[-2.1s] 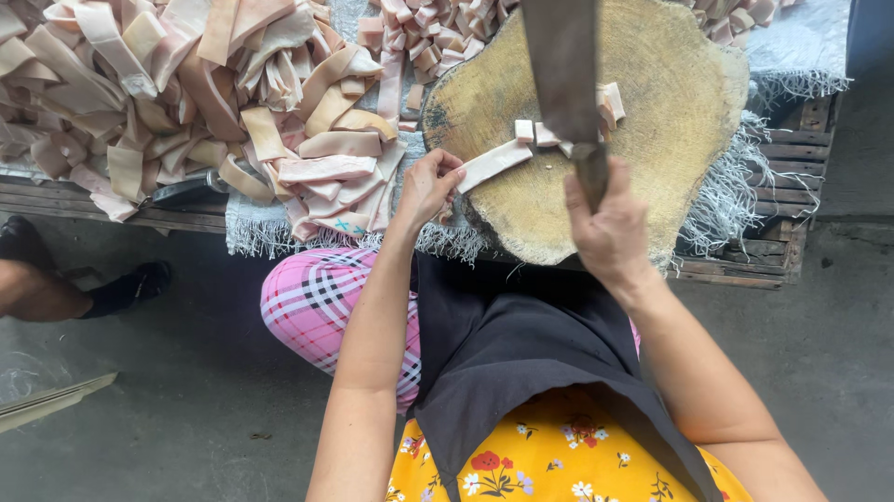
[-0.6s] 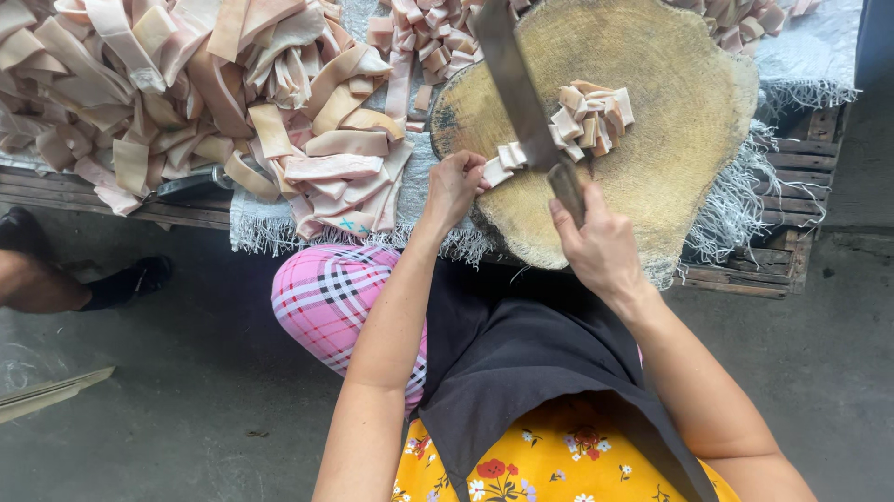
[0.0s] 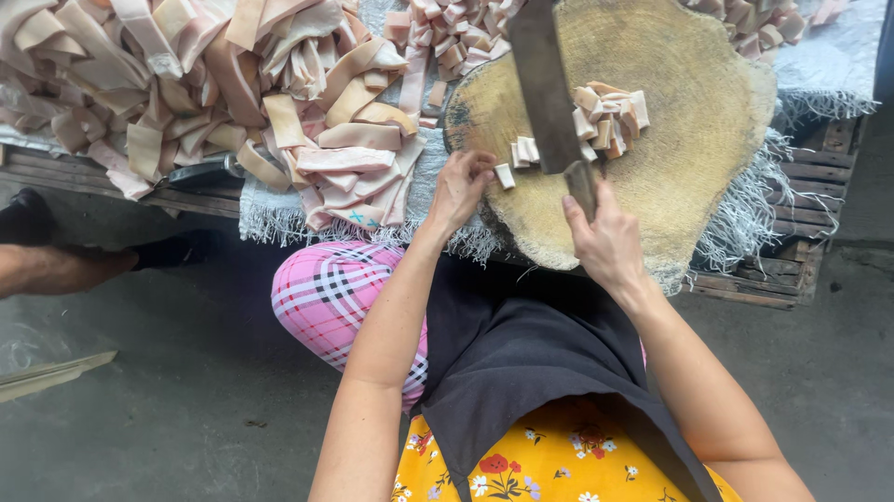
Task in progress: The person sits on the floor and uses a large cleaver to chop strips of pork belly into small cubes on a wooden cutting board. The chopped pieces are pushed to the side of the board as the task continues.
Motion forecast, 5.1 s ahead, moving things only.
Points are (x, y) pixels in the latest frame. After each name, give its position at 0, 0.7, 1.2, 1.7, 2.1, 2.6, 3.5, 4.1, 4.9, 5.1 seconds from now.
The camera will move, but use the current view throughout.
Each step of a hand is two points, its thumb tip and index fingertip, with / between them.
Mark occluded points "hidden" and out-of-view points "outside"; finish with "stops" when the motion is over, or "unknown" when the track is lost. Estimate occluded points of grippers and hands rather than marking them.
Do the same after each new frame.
large steel cleaver: (549, 109) (596, 132) (600, 128) (582, 90) (551, 112) (636, 68) (546, 119) (525, 125) (559, 101) (508, 144)
pork belly strip with blue mark: (353, 215) (347, 208) (494, 153) (516, 143) (510, 154) (505, 156) (499, 161) (505, 165) (505, 166) hidden
left hand: (490, 174)/(491, 164) (339, 207)/(326, 203) (474, 142)/(469, 141) (475, 151)/(469, 148) (472, 157)/(467, 149) (472, 167)/(464, 161) (484, 163)/(477, 159) (494, 166)/(493, 163) (458, 148)/(460, 140) (318, 160)/(312, 154)
right hand: (567, 198)/(582, 190) (606, 209)/(623, 208) (604, 208)/(625, 210) (601, 192)/(618, 181) (572, 194)/(597, 180) (615, 166)/(630, 159) (571, 195)/(588, 192) (555, 203)/(576, 195) (578, 201)/(596, 190) (551, 232)/(569, 218)

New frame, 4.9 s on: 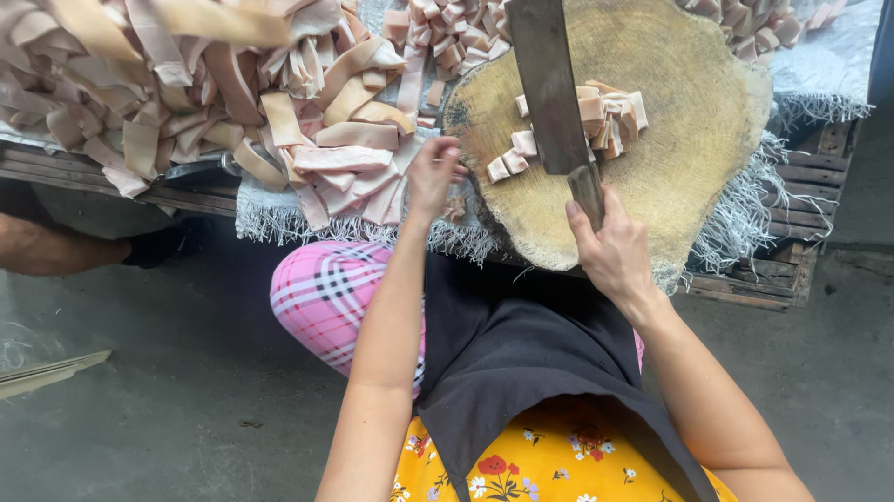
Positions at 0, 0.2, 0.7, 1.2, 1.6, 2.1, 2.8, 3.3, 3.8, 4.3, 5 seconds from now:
large steel cleaver: (553, 106) (503, 148) (600, 133) (601, 128) (591, 130) (628, 71) (608, 73) (581, 76) (547, 100) (525, 119) (547, 106)
pink pork belly strip: hidden hidden (306, 195) (398, 98) (516, 156) (503, 152) (504, 155) (501, 154) (501, 157) (503, 160) (494, 167)
left hand: (454, 150)/(455, 142) (313, 162)/(307, 155) (319, 191)/(306, 193) (405, 135)/(404, 134) (489, 154)/(481, 155) (463, 156)/(458, 160) (472, 162)/(466, 159) (479, 159)/(474, 156) (483, 160)/(483, 155) stops
right hand: (572, 205)/(590, 194) (545, 235)/(564, 221) (612, 212)/(629, 211) (610, 208)/(631, 210) (602, 210)/(620, 207) (624, 179)/(647, 170) (597, 175)/(613, 169) (592, 180)/(608, 176) (571, 196)/(590, 185) (557, 203)/(574, 195) (571, 200)/(589, 188)

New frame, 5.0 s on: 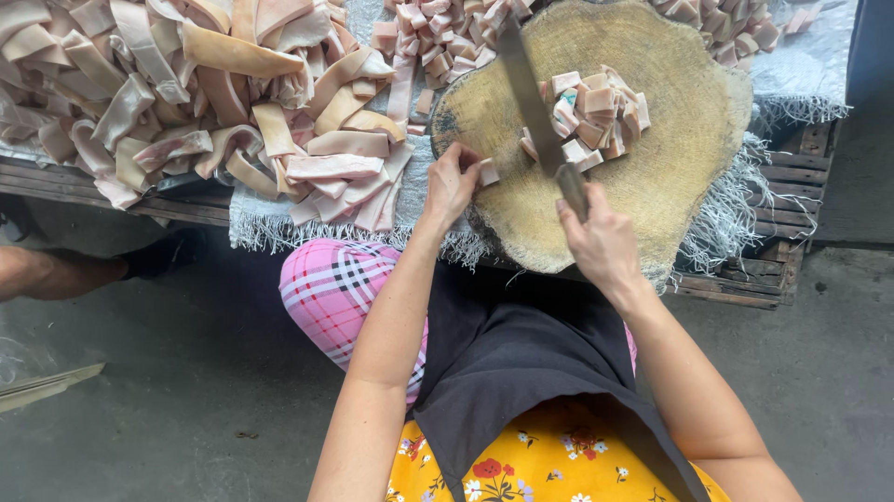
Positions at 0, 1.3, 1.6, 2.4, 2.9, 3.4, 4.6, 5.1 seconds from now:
large steel cleaver: (535, 112) (595, 135) (587, 134) (587, 79) (576, 87) (539, 126) (492, 167) (579, 135)
pink pork belly strip: (346, 142) (426, 117) (509, 158) (499, 159) (500, 159) (496, 168) (523, 155) hidden
small heap of pork cubes: (596, 116) (629, 110) (619, 110) stops
left hand: (477, 162)/(476, 155) (410, 111)/(415, 97) (475, 164)/(471, 155) (472, 162)/(466, 159) (477, 162)/(474, 157) (481, 162)/(479, 156) (360, 159)/(346, 140) (359, 93)/(356, 95)
right hand: (561, 203)/(578, 190) (607, 217)/(628, 214) (601, 213)/(619, 208) (588, 173)/(599, 170) (589, 184)/(607, 171) (563, 205)/(581, 200) (533, 238)/(549, 226) (588, 215)/(612, 214)

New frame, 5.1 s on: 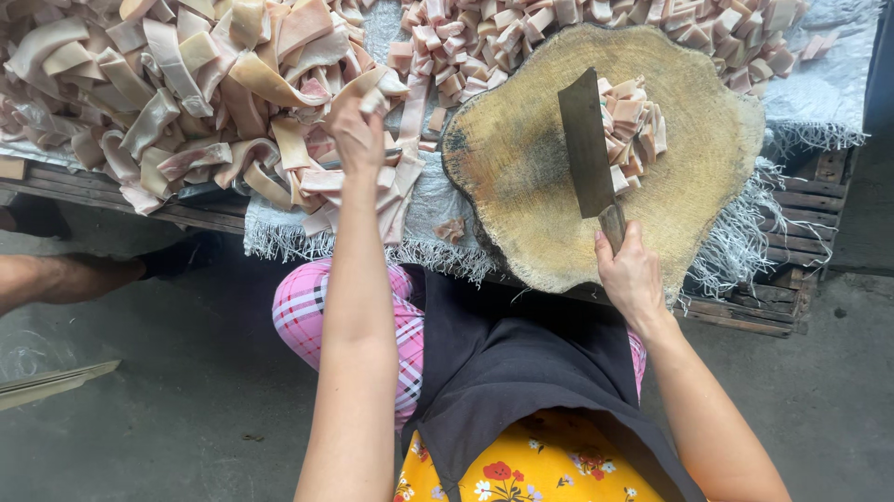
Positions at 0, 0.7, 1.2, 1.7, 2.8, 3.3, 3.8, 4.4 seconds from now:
large steel cleaver: (590, 153) (587, 148) (549, 111) (589, 98) (585, 104) (547, 110) (525, 152) (501, 154)
long pale pork belly strip: (372, 100) (502, 170) (501, 174) (499, 174) (501, 180) (501, 173) (496, 181) (502, 186)
left hand: (375, 109)/(371, 111) (463, 182)/(450, 178) (460, 185)/(452, 178) (464, 186)/(461, 178) (484, 183)/(479, 177) (488, 184)/(483, 179) (487, 179)/(480, 174) (482, 175)/(479, 166)
right hand: (598, 233)/(622, 232) (599, 226)/(618, 221) (566, 202)/(592, 196) (582, 187)/(603, 175) (585, 196)/(600, 191) (569, 200)/(589, 196) (555, 228)/(575, 226) (531, 231)/(556, 222)

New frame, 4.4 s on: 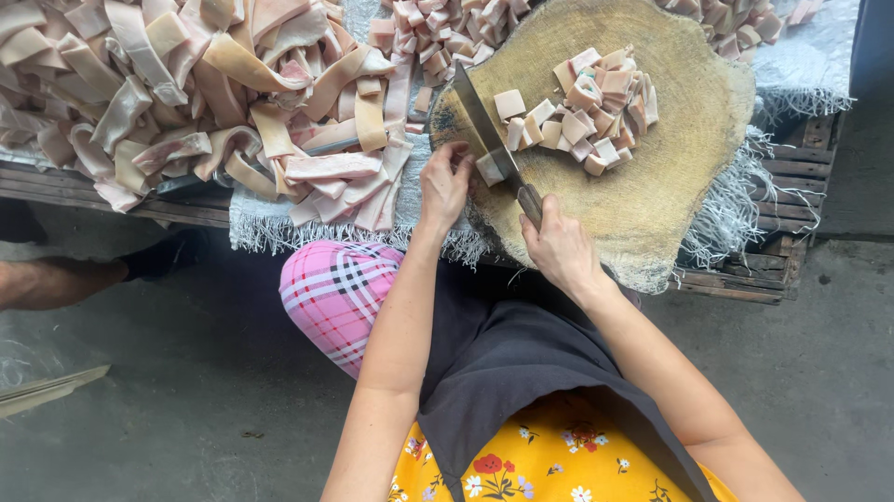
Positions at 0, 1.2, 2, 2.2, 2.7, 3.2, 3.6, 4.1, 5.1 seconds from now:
large steel cleaver: (487, 135) (602, 112) (598, 112) (590, 104) (541, 123) (629, 56) (545, 119) (550, 73) (592, 78)
tan-skinned pork belly strip: (370, 117) (382, 106) (507, 159) (502, 164) (494, 171) (498, 172) (483, 172) (500, 168) (501, 168)
small heap of pork cubes: (601, 109) (665, 80) (649, 106) stops
left hand: (469, 159)/(465, 149) (387, 124)/(383, 123) (465, 174)/(459, 168) (457, 179)/(448, 166) (450, 181)/(442, 171) (452, 186)/(448, 170) (446, 182)/(442, 170) (463, 179)/(458, 167) (477, 174)/(473, 162)
right hand: (521, 214)/(545, 203) (620, 196)/(646, 189) (611, 191)/(633, 185) (607, 191)/(623, 183) (567, 197)/(590, 194) (623, 174)/(635, 175) (575, 196)/(589, 198) (571, 187)/(586, 172) (606, 186)/(617, 177)

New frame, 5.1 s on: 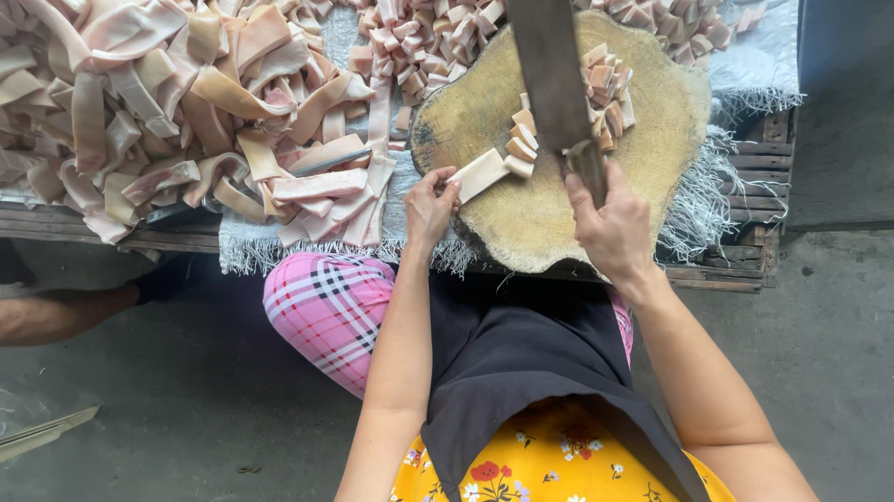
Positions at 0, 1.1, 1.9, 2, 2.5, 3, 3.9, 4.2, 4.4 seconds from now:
large steel cleaver: (553, 86) (500, 116) (458, 127) (476, 133) (634, 88) (529, 143) (559, 124) (552, 110) (555, 78)
tan-skinned pork belly strip: (476, 176) (482, 178) (481, 196) (475, 192) hidden hidden hidden hidden hidden
pale pork belly strip: hidden hidden hidden hidden hidden (248, 198) (492, 147) (485, 171) (477, 174)
small heap of pork cubes: (598, 100) (598, 100) (598, 100) (598, 100) (598, 100) (561, 112) (598, 98) stops
left hand: (455, 184)/(452, 172) (463, 179)/(461, 173) (481, 199)/(470, 184) (478, 196)/(468, 184) (523, 117)/(530, 81) (260, 196)/(245, 196) (467, 171)/(466, 171) (450, 172)/(445, 174) (445, 185)/(441, 183)
right hand: (574, 186)/(585, 178) (538, 204)/(555, 194) (493, 191)/(513, 180) (514, 204)/(523, 202) (626, 208)/(636, 208) (564, 212)/(584, 202) (575, 195)/(594, 193) (576, 195)/(593, 186) (571, 178)/(586, 173)

